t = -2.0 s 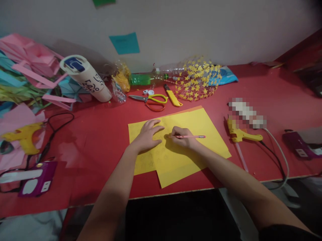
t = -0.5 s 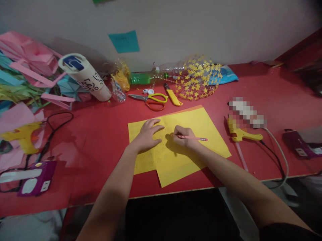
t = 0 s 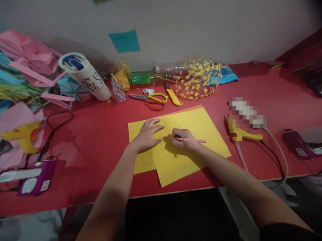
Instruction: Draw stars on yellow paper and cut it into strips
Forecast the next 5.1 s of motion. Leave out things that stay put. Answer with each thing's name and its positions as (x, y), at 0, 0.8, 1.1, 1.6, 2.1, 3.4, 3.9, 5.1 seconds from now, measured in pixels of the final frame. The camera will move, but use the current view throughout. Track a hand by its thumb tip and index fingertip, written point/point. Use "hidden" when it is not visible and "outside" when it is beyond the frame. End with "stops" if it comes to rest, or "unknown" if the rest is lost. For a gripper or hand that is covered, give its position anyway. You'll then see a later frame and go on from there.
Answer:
pink pencil: (189, 140) (194, 125) (189, 130) (189, 135) (188, 137) (188, 135) (190, 134) (186, 138)
right hand: (173, 140)/(175, 141) (175, 124)/(179, 127) (176, 132)/(176, 130) (172, 139)/(175, 137) (172, 138)/(175, 139) (172, 135)/(176, 136) (174, 138)/(178, 138) (168, 138)/(172, 140)

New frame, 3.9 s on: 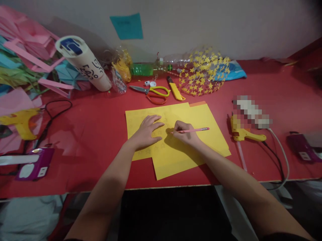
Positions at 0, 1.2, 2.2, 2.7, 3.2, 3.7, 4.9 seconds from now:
pink pencil: (191, 131) (186, 134) (190, 135) (188, 138) stops
right hand: (174, 133)/(178, 133) (168, 133)/(172, 135) (174, 132)/(177, 134) (170, 135)/(175, 138) (170, 134)/(174, 136) (170, 135)/(174, 136) (170, 138)/(173, 139)

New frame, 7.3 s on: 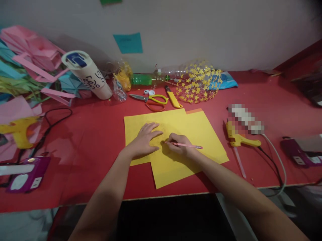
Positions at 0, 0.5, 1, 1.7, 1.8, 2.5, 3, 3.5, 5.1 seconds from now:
pink pencil: (184, 145) (186, 146) (188, 146) (185, 150) (185, 150) (198, 130) (188, 129) (201, 119) (208, 119)
left hand: (157, 148)/(163, 134) (158, 147)/(163, 134) (158, 147)/(163, 134) (158, 147)/(164, 134) (158, 147)/(163, 134) (160, 144)/(163, 132) (164, 144)/(163, 129) (142, 128)/(139, 115) (153, 133)/(152, 121)
right hand: (166, 144)/(169, 146) (170, 143)/(175, 146) (172, 143)/(175, 145) (169, 147)/(172, 150) (169, 148)/(172, 150) (183, 126)/(183, 126) (186, 125)/(183, 123) (197, 119)/(202, 114) (201, 118)/(206, 116)

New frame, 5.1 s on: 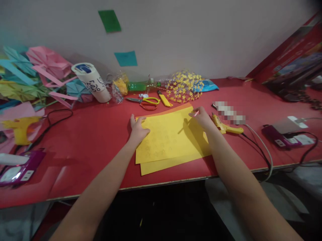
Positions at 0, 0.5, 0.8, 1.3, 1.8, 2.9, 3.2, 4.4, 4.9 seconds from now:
pink pencil: (196, 114) (196, 108) (197, 104) (175, 126) (171, 134) (173, 134) (177, 134) (179, 123) (179, 123)
stack of yellow, orange and pink paper: (171, 139) (170, 130) (164, 121) (155, 123) (153, 122) (156, 116) stops
left hand: (147, 130)/(146, 119) (144, 126)/(139, 112) (148, 130)/(145, 115) (151, 136)/(151, 124) (150, 134)/(151, 122) (154, 138)/(157, 130) (153, 135)/(155, 128) (153, 132)/(157, 133) (154, 132)/(158, 132)

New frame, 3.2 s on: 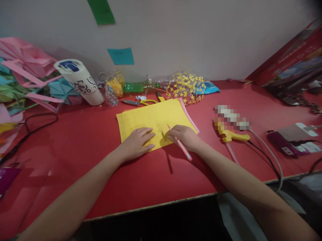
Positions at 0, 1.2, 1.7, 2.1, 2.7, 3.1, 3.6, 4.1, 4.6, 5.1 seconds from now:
pink pencil: (180, 143) (182, 130) (182, 130) (181, 130) (182, 128) (183, 127) (182, 128) (180, 131) (182, 132) (185, 131)
left hand: (153, 143)/(155, 135) (153, 140)/(157, 141) stops
right hand: (169, 134)/(168, 137) (166, 136)/(169, 136) (167, 137)/(169, 137) (165, 134)/(169, 135) (165, 133)/(170, 133) (168, 134)/(172, 134) (167, 136)/(171, 135) (163, 136)/(168, 137) (166, 135)/(170, 136) (166, 134)/(172, 135)

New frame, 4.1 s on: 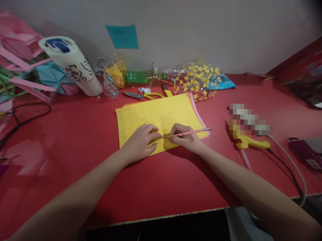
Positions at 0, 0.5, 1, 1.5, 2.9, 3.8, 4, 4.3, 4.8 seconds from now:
pink pencil: (189, 133) (191, 134) (194, 133) (192, 137) (199, 120) (210, 117) (209, 119) (192, 122) (193, 125)
stack of yellow, orange and pink paper: (159, 123) (159, 123) (159, 123) (159, 123) (164, 134) (163, 152) stops
left hand: (157, 141)/(162, 140) (156, 141)/(161, 140) (157, 141)/(162, 140) (157, 141)/(162, 140) (133, 123)/(126, 109) (153, 147)/(157, 133) (151, 146)/(155, 135) (158, 155)/(164, 140) (166, 156)/(167, 139)
right hand: (169, 137)/(173, 138) (172, 136)/(176, 137) (172, 135)/(178, 136) (172, 140)/(176, 140) (194, 120)/(198, 114) (200, 113)/(199, 116) (189, 108)/(186, 118) (175, 125)/(177, 123) (175, 127)/(179, 127)

